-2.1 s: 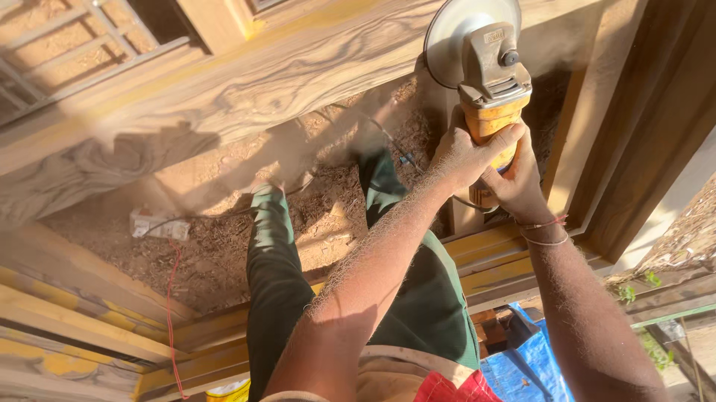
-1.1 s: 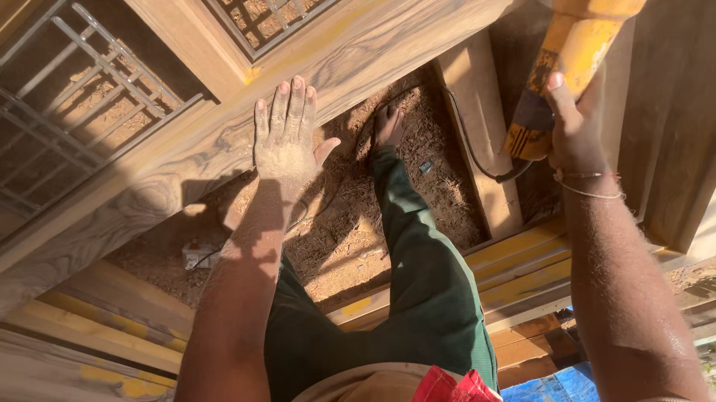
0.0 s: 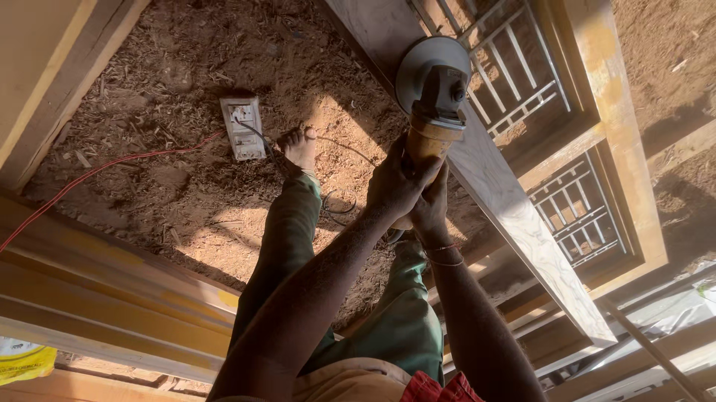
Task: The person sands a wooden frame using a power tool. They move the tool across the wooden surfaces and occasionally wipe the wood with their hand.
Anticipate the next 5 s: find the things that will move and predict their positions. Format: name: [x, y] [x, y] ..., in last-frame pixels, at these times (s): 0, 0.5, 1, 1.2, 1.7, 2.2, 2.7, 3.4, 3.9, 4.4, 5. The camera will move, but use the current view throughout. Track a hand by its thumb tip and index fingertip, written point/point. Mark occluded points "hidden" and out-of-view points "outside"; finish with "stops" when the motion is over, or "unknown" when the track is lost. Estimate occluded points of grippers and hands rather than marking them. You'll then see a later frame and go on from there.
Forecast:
yellow angle grinder with sanding disc: [436, 125] outside [362, 65] [430, 109] [540, 151] [571, 168] [430, 74] outside outside outside [453, 137]
left hand: [434, 158]/[407, 129] outside [365, 98]/[350, 75] [431, 141]/[409, 114] [544, 180]/[521, 149] [561, 193]/[525, 172] [428, 95]/[405, 68] outside outside [308, 29]/[302, 13] [470, 161]/[451, 136]
right hand: [402, 175]/[426, 149] [255, 1]/outside [340, 112]/[372, 87] [399, 151]/[427, 129] [507, 179]/[520, 170] [539, 188]/[548, 178] [396, 111]/[421, 98] outside outside [285, 49]/[328, 21] [432, 178]/[466, 155]

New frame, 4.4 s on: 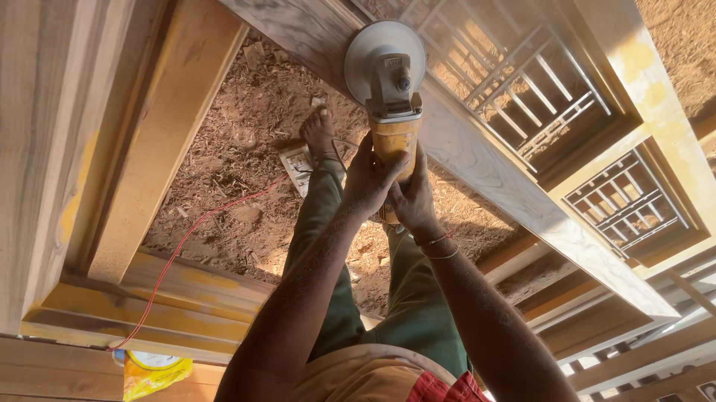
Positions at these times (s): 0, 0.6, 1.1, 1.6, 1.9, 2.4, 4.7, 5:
yellow angle grinder with sanding disc: [395, 123] [529, 209] [618, 202] [697, 218] [687, 207] [588, 170] outside outside
left hand: [405, 158]/[387, 130] [553, 239]/[525, 206] [632, 234]/[600, 207] [702, 242]/[661, 215] [690, 232]/[644, 199] [601, 196]/[558, 161] outside outside
right hand: [384, 174]/[413, 136] [511, 245]/[537, 215] [596, 237]/[618, 215] [669, 237]/[678, 227] [656, 230]/[661, 218] [569, 204]/[583, 181] outside outside

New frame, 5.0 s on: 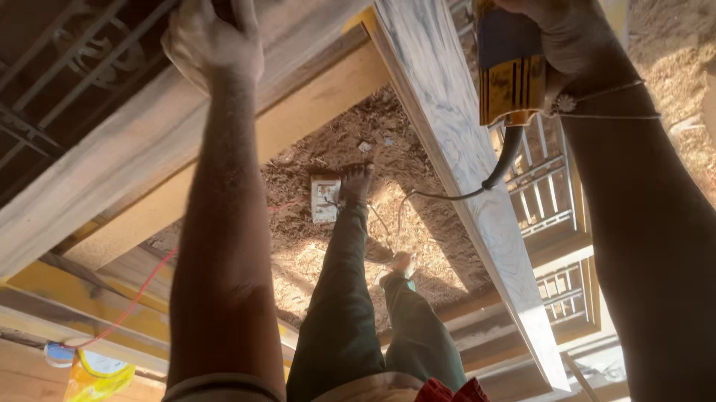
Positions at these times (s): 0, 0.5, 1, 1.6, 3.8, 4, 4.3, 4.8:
yellow angle grinder with sanding disc: [510, 25] [498, 53] [549, 255] [604, 365] [545, 239] [558, 305] [579, 315] [620, 376]
left hand: outside/[223, 5] outside/[229, 9] [313, 79]/[284, 44] [472, 235]/[479, 202] unknown
right hand: [498, 5]/outside [486, 90]/[483, 45] [542, 289]/[547, 253] [595, 391]/[608, 366] [542, 288]/[540, 228] [548, 344]/[556, 301] [564, 351]/[585, 320] [604, 388]/[621, 380]

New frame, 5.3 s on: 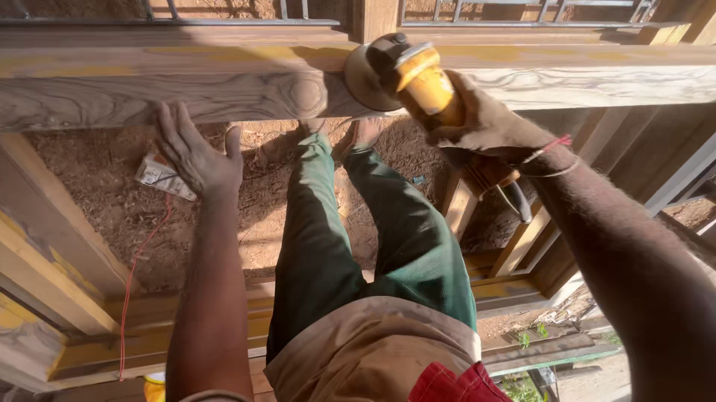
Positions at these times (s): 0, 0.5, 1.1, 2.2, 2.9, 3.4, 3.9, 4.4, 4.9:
yellow angle grinder with sanding disc: [427, 85] [542, 73] outside [570, 7] [497, 42] outside outside outside outside
left hand: [242, 133]/[180, 114] [307, 136]/[265, 108] [540, 76]/[550, 27] [518, 120]/[492, 113] [521, 78]/[486, 64] [706, 6]/[652, 9] outside outside [704, 2]/[646, 7]
right hand: [435, 162]/[445, 90] [542, 141]/[561, 54] outside [585, 63]/outside [515, 101]/[555, 26] [689, 16]/outside outside outside [707, 19]/outside

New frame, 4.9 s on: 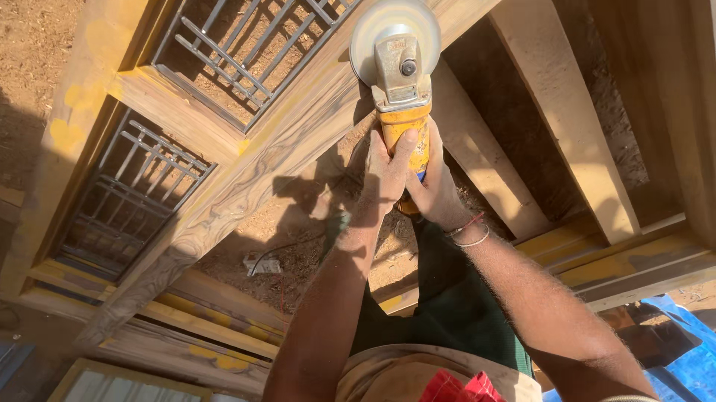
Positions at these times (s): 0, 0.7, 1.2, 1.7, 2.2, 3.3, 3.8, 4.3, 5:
yellow angle grinder with sanding disc: [403, 114] [269, 216] [174, 245] [94, 261] [220, 195] [442, 129] [546, 213] [584, 235] [436, 98]
left hand: [412, 132]/[401, 125] [271, 236]/[270, 214] [165, 264]/[189, 238] [84, 276]/[117, 248] [226, 215]/[234, 189] [450, 128]/[431, 105] [508, 218]/[492, 180] [446, 148]/[470, 75] [444, 120]/[418, 112]
right hand: [402, 166]/[428, 115] [288, 254]/[287, 213] [199, 277]/[195, 237] [128, 281]/[114, 243] [233, 240]/[236, 194] [431, 156]/[456, 132] [523, 237]/[534, 219] [562, 253]/[564, 238] [415, 150]/[450, 119]

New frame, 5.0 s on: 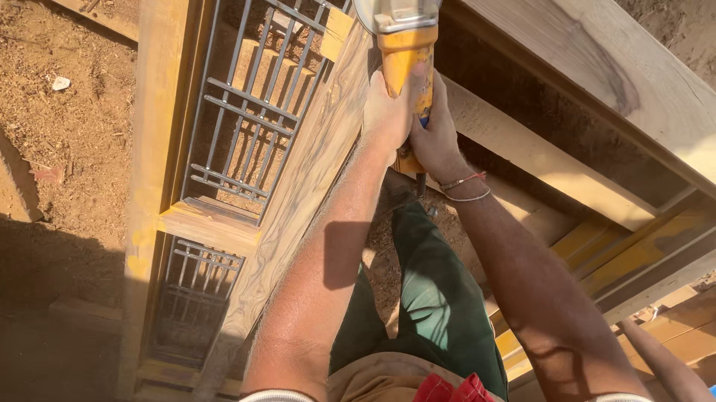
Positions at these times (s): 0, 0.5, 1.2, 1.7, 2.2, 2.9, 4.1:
yellow angle grinder with sanding disc: [407, 47] [325, 121] [311, 187] [266, 245] [224, 275] [179, 307] [305, 366]
left hand: [420, 64]/[396, 70] [342, 142]/[330, 136] [321, 210]/[319, 194] [273, 262]/[276, 245] [218, 299]/[227, 282] [175, 326]/[189, 310] [305, 368]/[312, 351]
right hand: [403, 107]/[430, 65] [353, 174]/[353, 123] [352, 213]/[335, 180] [303, 258]/[286, 233] [257, 268]/[240, 250] [203, 301]/[186, 290] [306, 371]/[298, 362]

